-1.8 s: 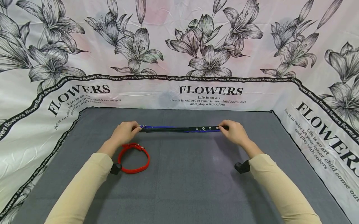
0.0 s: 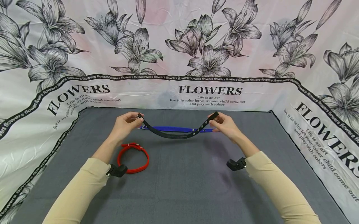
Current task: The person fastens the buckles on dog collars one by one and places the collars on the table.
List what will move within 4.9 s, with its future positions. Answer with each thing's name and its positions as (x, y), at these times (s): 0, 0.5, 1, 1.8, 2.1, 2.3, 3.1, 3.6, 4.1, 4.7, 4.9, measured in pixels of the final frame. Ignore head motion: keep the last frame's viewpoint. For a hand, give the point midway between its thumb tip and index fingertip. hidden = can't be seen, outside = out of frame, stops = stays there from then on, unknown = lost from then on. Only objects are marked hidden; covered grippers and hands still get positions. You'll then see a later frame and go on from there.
black dog collar: (177, 137) (176, 141) (177, 148) stops
left hand: (147, 117) (154, 114) (162, 115) (172, 121) (174, 123) (175, 123) (178, 125) (178, 121) (178, 121) (174, 117) (173, 116)
right hand: (211, 119) (204, 119) (195, 120) (186, 125) (184, 126) stops

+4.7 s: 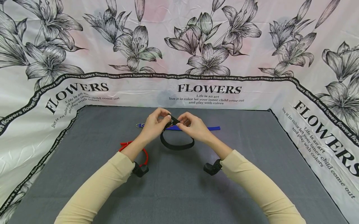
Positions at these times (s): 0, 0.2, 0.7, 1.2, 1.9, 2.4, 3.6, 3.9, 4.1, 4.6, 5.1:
left hand: (173, 115) (172, 114) (175, 116) (175, 117) (179, 121) (178, 118) (177, 117) (178, 115) (176, 114) (170, 110) (174, 112)

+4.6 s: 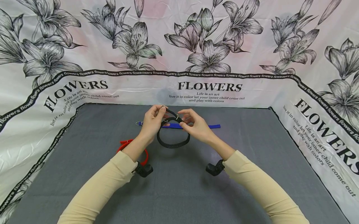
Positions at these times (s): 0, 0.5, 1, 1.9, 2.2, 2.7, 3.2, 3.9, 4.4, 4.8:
left hand: (170, 108) (174, 110) (174, 110) (180, 121) (180, 121) (180, 120) (178, 117) (179, 117) (181, 121) (181, 121)

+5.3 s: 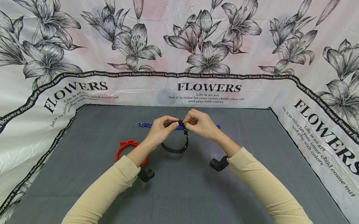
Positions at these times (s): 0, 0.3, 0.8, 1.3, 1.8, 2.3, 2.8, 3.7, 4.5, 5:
black dog collar: (173, 151) (173, 152) (173, 151) (174, 151) (174, 149) (173, 149) (175, 149) (175, 157) (177, 160) (177, 161)
left hand: (182, 122) (182, 122) (181, 121) (182, 122) (178, 120) (175, 119) (172, 123) (169, 136) (171, 142) (172, 143)
right hand: (188, 124) (187, 124) (188, 123) (186, 124) (184, 125) (186, 128) (187, 126) (187, 135) (187, 140) (188, 141)

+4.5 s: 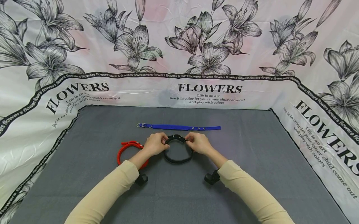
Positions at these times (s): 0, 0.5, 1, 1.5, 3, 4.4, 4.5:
left hand: (172, 143) (172, 144) (171, 142) (164, 132) (155, 126) (152, 126) (151, 125)
right hand: (188, 140) (189, 141) (190, 138) (198, 127) (205, 127) stops

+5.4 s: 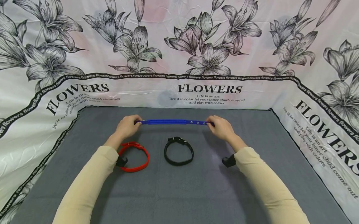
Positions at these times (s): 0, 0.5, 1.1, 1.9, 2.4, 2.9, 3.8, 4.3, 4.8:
blue dog collar: (174, 122) (173, 125) (175, 129) (176, 141) (176, 141) (178, 143) stops
left hand: (145, 122) (146, 122) (151, 114) (159, 111) (163, 111) (170, 112) (179, 116) stops
right hand: (209, 123) (208, 124) (207, 115) (202, 109) (195, 112) (190, 116) (185, 120) stops

